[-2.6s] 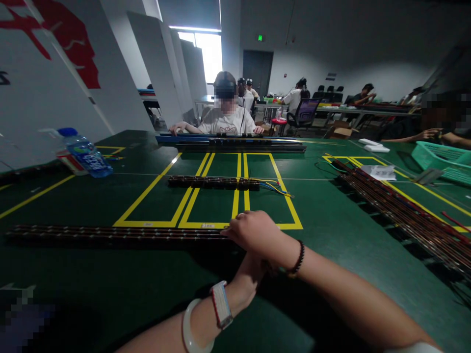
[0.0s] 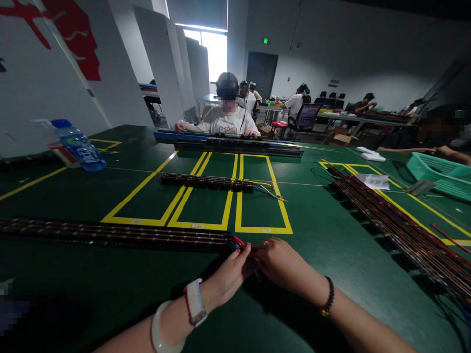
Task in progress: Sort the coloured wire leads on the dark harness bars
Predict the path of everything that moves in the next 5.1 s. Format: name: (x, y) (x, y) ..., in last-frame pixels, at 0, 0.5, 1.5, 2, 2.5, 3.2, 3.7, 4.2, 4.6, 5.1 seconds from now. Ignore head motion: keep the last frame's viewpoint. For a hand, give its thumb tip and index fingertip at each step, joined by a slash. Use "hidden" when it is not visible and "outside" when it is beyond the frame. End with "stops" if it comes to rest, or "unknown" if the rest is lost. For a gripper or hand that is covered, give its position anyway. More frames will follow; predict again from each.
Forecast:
left hand: (253, 247)/(255, 249) (253, 247)/(256, 249) (253, 248)/(255, 253) (254, 252)/(261, 254) (252, 247)/(259, 253) (248, 253)/(248, 266) (253, 254)/(251, 267) (253, 254)/(255, 257) (251, 253)/(257, 256) (251, 245)/(257, 246)
right hand: (260, 261)/(256, 261) (256, 255)/(264, 254) (267, 249)/(271, 242) (263, 254)/(266, 256) (220, 241)/(234, 243) (257, 237)/(257, 238) (260, 231)/(259, 232) (252, 252)/(243, 244) (259, 240)/(254, 226) (257, 252)/(260, 257)

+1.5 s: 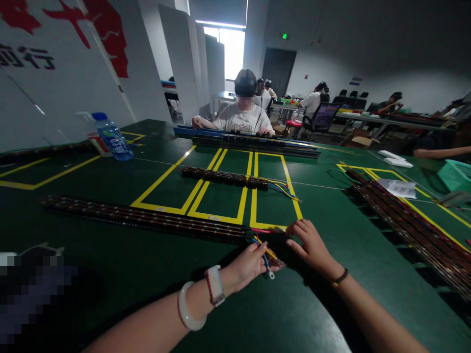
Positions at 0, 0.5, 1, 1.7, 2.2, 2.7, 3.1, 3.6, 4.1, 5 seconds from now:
left hand: (269, 244)/(270, 249) (270, 247)/(276, 250) (268, 242)/(275, 249) (264, 248)/(263, 260) (269, 249)/(267, 261) (269, 249)/(270, 252) (267, 247)/(272, 251) (268, 240)/(273, 241) (267, 245)/(267, 248) (270, 244)/(273, 247)
right hand: (284, 245)/(286, 239) (279, 250)/(282, 252) (241, 232)/(252, 236) (272, 233)/(271, 235) (277, 227)/(273, 229) (271, 246)/(263, 237) (275, 237)/(270, 223) (273, 248)/(275, 252) (275, 257)/(275, 255) (275, 248)/(285, 262)

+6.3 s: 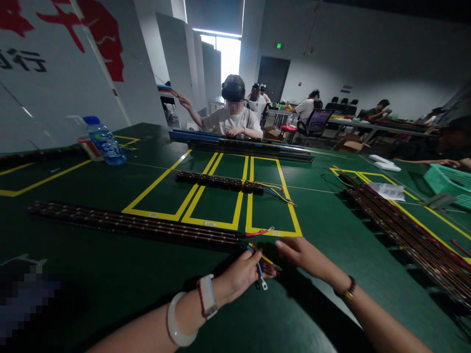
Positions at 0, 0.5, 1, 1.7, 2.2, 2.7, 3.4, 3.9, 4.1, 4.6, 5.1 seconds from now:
long dark harness bar with red, yellow and blue leads: (138, 224) (135, 223) (134, 223) (137, 223) (144, 225) (145, 225) (228, 187) (251, 191) (249, 187) (241, 186) (241, 186)
left hand: (264, 250)/(266, 255) (265, 252)/(268, 258) (262, 253)/(266, 253) (255, 250)/(257, 264) (254, 253)/(249, 269) (160, 236)/(165, 240) (150, 230)/(155, 233) (175, 227)/(179, 231) (191, 223)/(191, 226) (221, 213)/(218, 210) (265, 257)/(265, 254)
right hand: (274, 244)/(281, 257) (260, 239)/(272, 249) (228, 235)/(235, 238) (267, 226)/(271, 233) (271, 227)/(270, 225) (236, 249)/(236, 234) (286, 201)/(286, 196) (314, 201)/(315, 197) (310, 195)/(312, 191) (344, 212)/(356, 201) (407, 267)/(435, 275)

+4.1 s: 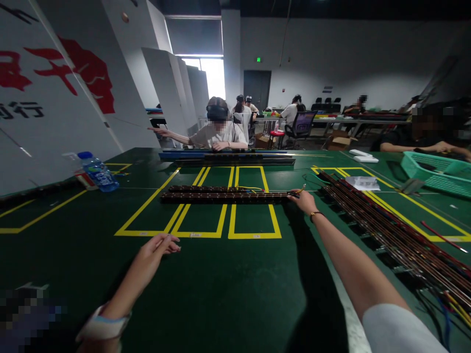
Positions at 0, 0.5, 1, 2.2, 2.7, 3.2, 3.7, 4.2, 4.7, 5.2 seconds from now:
short dark harness bar with long yellow and blue leads: hidden (399, 257) (404, 259) (209, 228) (164, 241) (167, 243) stops
left hand: (172, 237)/(175, 240) (197, 224)/(197, 222) (237, 258)/(240, 256) (253, 330)/(259, 321) outside/(258, 334) (249, 293)/(252, 298) (245, 266)/(246, 287) (243, 263)/(243, 260) (238, 261)/(243, 259) (241, 262)/(245, 263)
right hand: (288, 197)/(292, 193) (316, 209)/(326, 197) (377, 252)/(401, 256) (248, 242)/(251, 231) (197, 255)/(200, 240) (243, 254)/(248, 251) (241, 278)/(249, 278) (245, 256)/(248, 263) (241, 274)/(234, 261) (251, 276)/(258, 281)

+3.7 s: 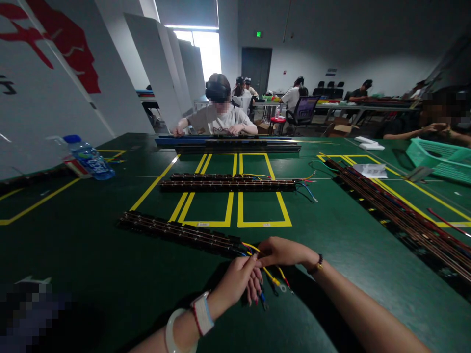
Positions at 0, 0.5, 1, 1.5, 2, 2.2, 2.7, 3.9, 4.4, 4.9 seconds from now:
left hand: (259, 255)/(260, 274) (256, 251)/(254, 248) (251, 249)/(254, 247) (254, 251)/(257, 252) (253, 250)/(256, 256) (253, 250)/(256, 256) (253, 253)/(254, 253) (252, 249)/(259, 256) (251, 263)/(242, 281) (238, 239)/(254, 258)
right hand: (256, 267)/(261, 266) (258, 245)/(261, 251) (254, 262)/(246, 250) (265, 265)/(272, 268) (264, 229)/(269, 232) (266, 232)/(271, 232) (266, 273)/(254, 270) (265, 243)/(263, 242) (265, 245)/(263, 244) (266, 241)/(264, 242)

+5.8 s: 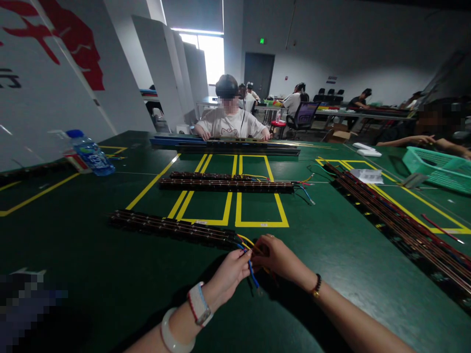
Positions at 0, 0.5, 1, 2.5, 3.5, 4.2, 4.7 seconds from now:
left hand: (254, 253)/(257, 253) (251, 252)/(252, 252) (252, 250)/(252, 254) (250, 249)/(251, 251) (249, 254)/(251, 251) (249, 259)/(240, 276) (246, 261)/(234, 275)
right hand: (258, 258)/(258, 251) (252, 267)/(251, 262) (259, 274)/(266, 277) (259, 271)/(248, 268) (204, 244)/(205, 231) (258, 240)/(256, 241) (261, 235)/(257, 237)

